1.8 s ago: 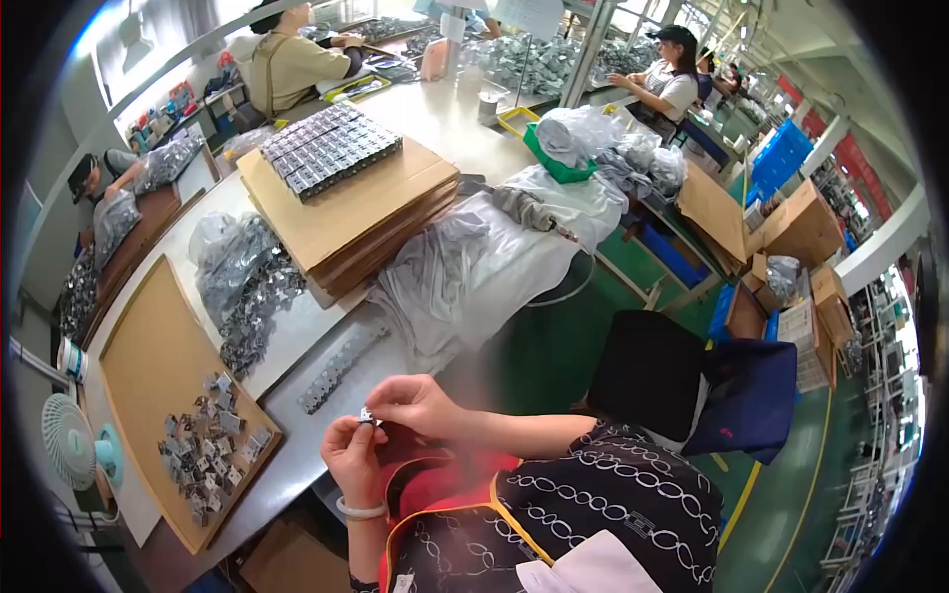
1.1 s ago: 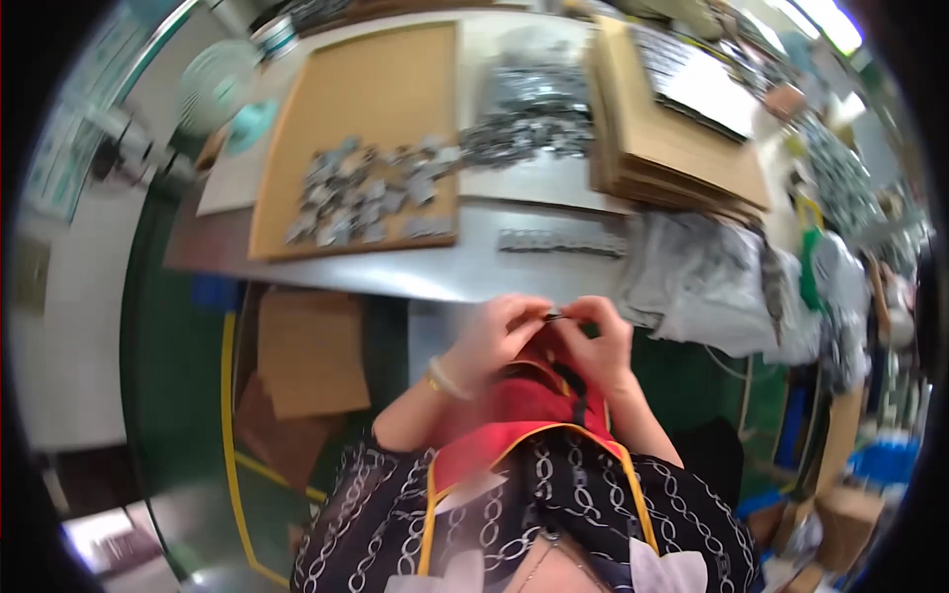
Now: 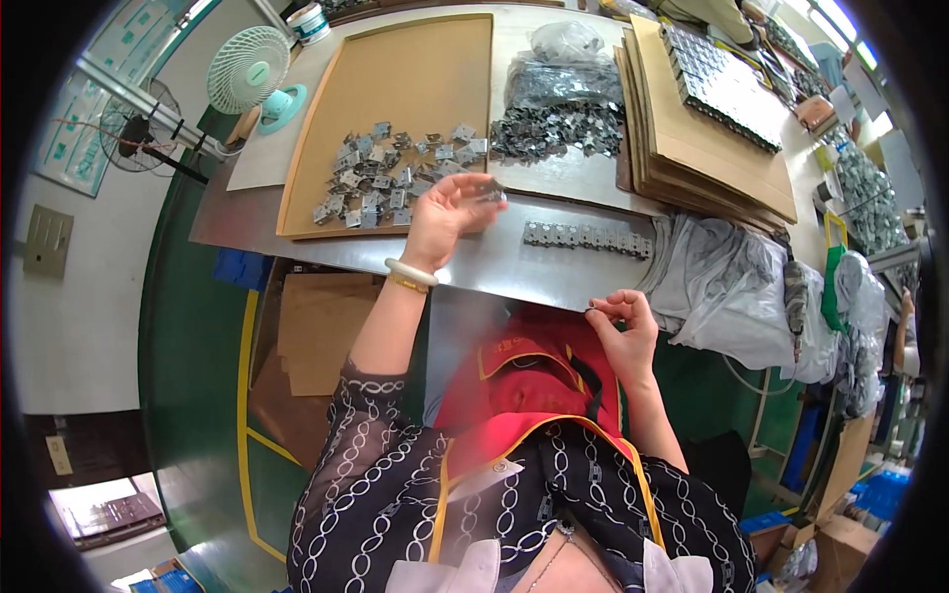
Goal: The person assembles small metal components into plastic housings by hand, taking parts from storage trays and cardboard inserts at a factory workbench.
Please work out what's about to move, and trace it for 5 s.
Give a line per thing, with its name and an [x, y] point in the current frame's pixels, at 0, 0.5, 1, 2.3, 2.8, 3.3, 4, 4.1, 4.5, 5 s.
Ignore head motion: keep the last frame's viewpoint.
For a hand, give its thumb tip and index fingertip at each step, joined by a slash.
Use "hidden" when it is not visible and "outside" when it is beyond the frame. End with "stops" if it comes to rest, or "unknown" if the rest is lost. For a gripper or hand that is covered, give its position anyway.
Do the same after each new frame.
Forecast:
small dark metal clip: [590, 307] [586, 312] [579, 286] hidden hidden hidden hidden hidden hidden hidden
silver metal bracket: [491, 194] [549, 303] [562, 291] [572, 284] [571, 286] [576, 317] [574, 332] [571, 333] [509, 226] hidden
left hand: [486, 206]/[487, 177] [540, 305]/[557, 287] [555, 301]/[561, 281] [563, 303]/[566, 287] [560, 304]/[564, 288] [565, 330]/[575, 319] [558, 350]/[573, 333] [554, 350]/[570, 335] [511, 233]/[509, 217] [546, 250]/[539, 214]
right hand: [593, 312]/[611, 300] [592, 314]/[608, 304] [586, 288]/[606, 284] [579, 291]/[596, 285] [580, 292]/[594, 277] [568, 322]/[570, 305] [565, 340]/[568, 319] [561, 343]/[564, 317] [589, 305]/[596, 273] [621, 307]/[623, 291]

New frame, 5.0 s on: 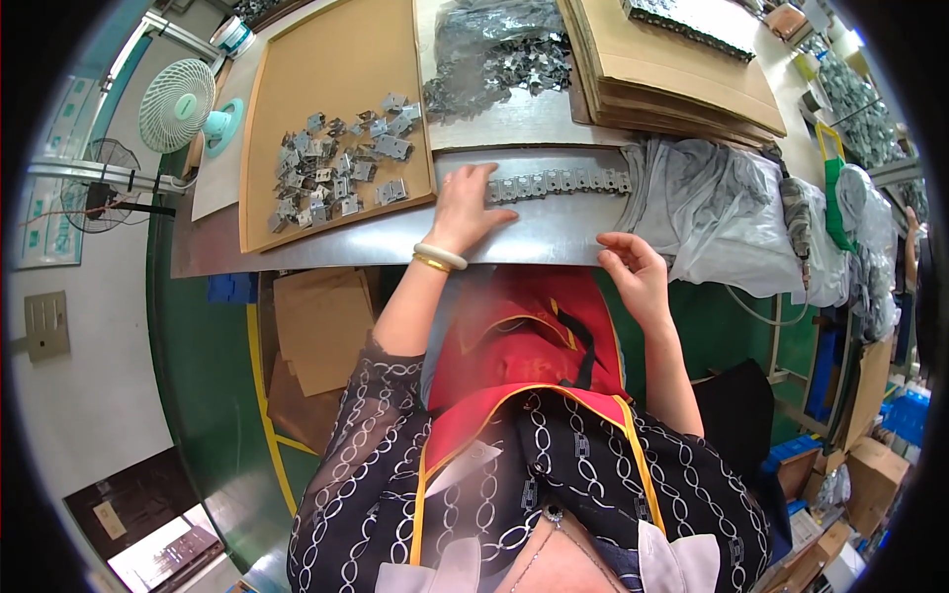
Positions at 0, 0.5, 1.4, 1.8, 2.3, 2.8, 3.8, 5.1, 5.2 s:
row of assembled metal brackets: [558, 184] [563, 184] [573, 181] [563, 182] [539, 215] [528, 216] [536, 215] [694, 61] [701, 54]
left hand: [510, 206]/[496, 169] [527, 214]/[516, 171] unknown
right hand: [602, 254]/[602, 236] [610, 255]/[611, 241] [606, 193]/[608, 157] [580, 193]/[582, 163] [554, 231]/[555, 203] [577, 231]/[580, 192] [576, 233]/[581, 195] [748, 95]/[756, 81] [752, 84]/[756, 76]

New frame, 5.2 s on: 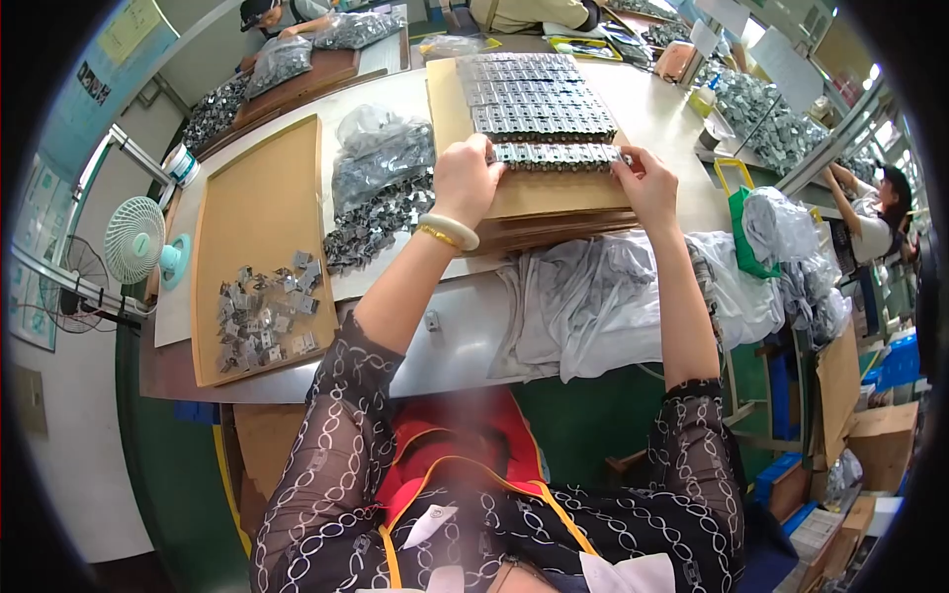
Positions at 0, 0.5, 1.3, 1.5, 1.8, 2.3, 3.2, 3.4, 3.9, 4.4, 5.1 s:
small dark metal clip: hidden hidden hidden [396, 248] [370, 336] [416, 392] [414, 391] [415, 389] [426, 380] [438, 364] [400, 359]
silver metal bracket: hidden hidden hidden hidden hidden hidden hidden hidden hidden [293, 301] [397, 372]
left hand: [502, 165]/[488, 150] [448, 174]/[431, 148] [363, 340]/[358, 329] [373, 341]/[370, 329] [368, 350]/[369, 337] [403, 396]/[407, 391] [401, 399]/[402, 392] [405, 399]/[406, 391] [311, 299]/[314, 291] [313, 302]/[300, 290] [407, 375]/[395, 357]
right hand: [616, 162]/[622, 150] [634, 168]/[643, 149] [404, 243]/[403, 241] [405, 245]/[395, 240] [385, 334]/[369, 321] [424, 394]/[417, 379] [428, 394]/[425, 379] [427, 390]/[423, 377] [435, 377]/[441, 358] [445, 363]/[456, 345] [409, 360]/[423, 349]

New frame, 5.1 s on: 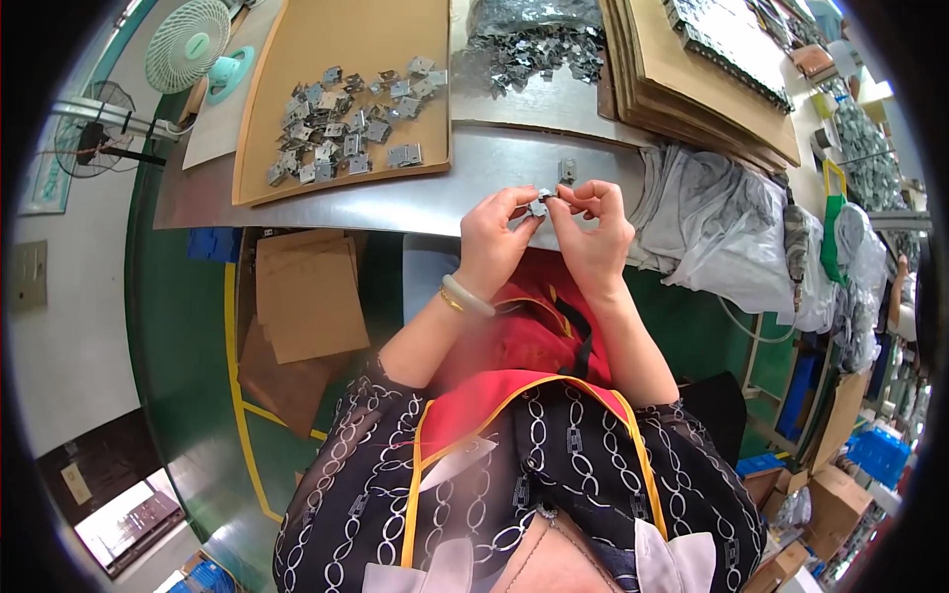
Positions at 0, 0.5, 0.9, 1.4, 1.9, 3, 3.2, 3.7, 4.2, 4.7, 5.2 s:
silver metal bracket: [537, 208] [549, 195] [550, 191] [550, 195] [547, 200] [552, 252] [522, 189] [559, 172] stops
small dark metal clip: hidden hidden hidden hidden hidden hidden hidden [543, 77] [550, 190] [542, 231] [558, 236]
left hand: [540, 216]/[535, 192] [542, 214]/[538, 196] [540, 213]/[539, 195] [539, 217]/[539, 201] [536, 222]/[535, 204] [538, 258]/[548, 244] [535, 200]/[527, 184] [548, 152]/[539, 135] [540, 202]/[542, 195] [519, 226]/[525, 214] [408, 114]/[414, 109]
right hand: [554, 199]/[580, 190] [554, 201]/[576, 192] [558, 197]/[579, 190] [553, 202]/[573, 194] [548, 205]/[564, 188] [547, 265]/[546, 230] [568, 181]/[573, 151] [547, 80]/[553, 79] [553, 190]/[553, 176] [552, 235]/[561, 219] [564, 238]/[581, 220]

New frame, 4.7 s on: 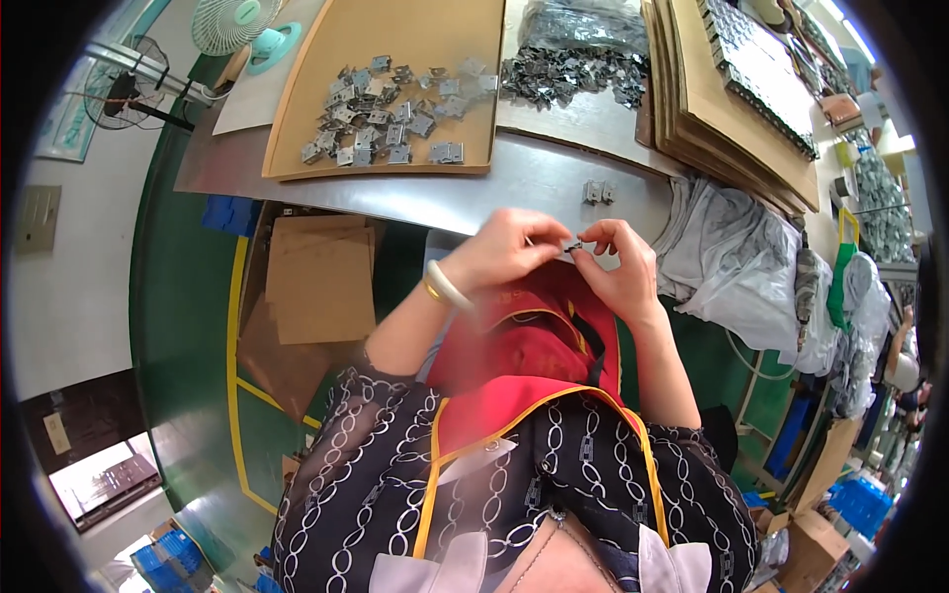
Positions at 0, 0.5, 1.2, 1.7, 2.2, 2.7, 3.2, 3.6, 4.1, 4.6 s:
small dark metal clip: [572, 245] [586, 252] [588, 250] [595, 214] [591, 206] hidden hidden hidden hidden hidden
silver metal bracket: hidden hidden [457, 121] [534, 153] [580, 213] [597, 206] [591, 226] [597, 266] [589, 263] [582, 192]
left hand: [551, 237]/[557, 226] [452, 113]/[458, 110] [441, 127]/[456, 113] [533, 167]/[534, 143] [574, 227]/[577, 205] [582, 228]/[584, 209] [580, 241]/[586, 223] [581, 278]/[592, 266] [570, 266]/[583, 251] [587, 205]/[591, 180]
right hand: [581, 250]/[593, 235] [592, 254]/[610, 239] [596, 252]/[616, 237] [603, 216]/[628, 208] [594, 213]/[623, 205] [595, 214]/[619, 205] [594, 230]/[611, 210] [583, 272]/[585, 253] [583, 273]/[584, 239] [601, 204]/[605, 179]

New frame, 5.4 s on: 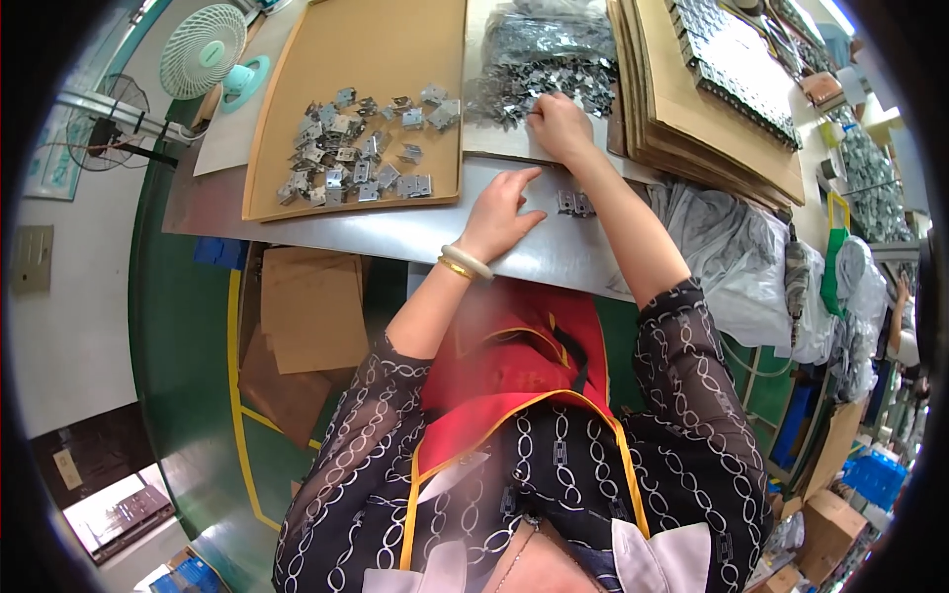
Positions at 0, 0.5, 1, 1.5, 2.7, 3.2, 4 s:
small dark metal clip: [531, 107] [560, 208] [559, 241] [559, 247] [561, 257] [566, 257] [578, 247]
silver metal bracket: hidden hidden hidden hidden hidden [416, 128] [546, 255]
left hand: [541, 215]/[537, 171] [552, 211]/[553, 203] [542, 243]/[547, 233] [548, 253]/[550, 244] [520, 230]/[528, 220] [423, 139]/[414, 128] [548, 268]/[548, 241]
right hand: [532, 119]/[537, 106] [559, 213]/[565, 222] [570, 242]/[568, 234] [575, 247]/[587, 251] [571, 254]/[582, 235] [576, 255]/[596, 239] [589, 244]/[614, 238]

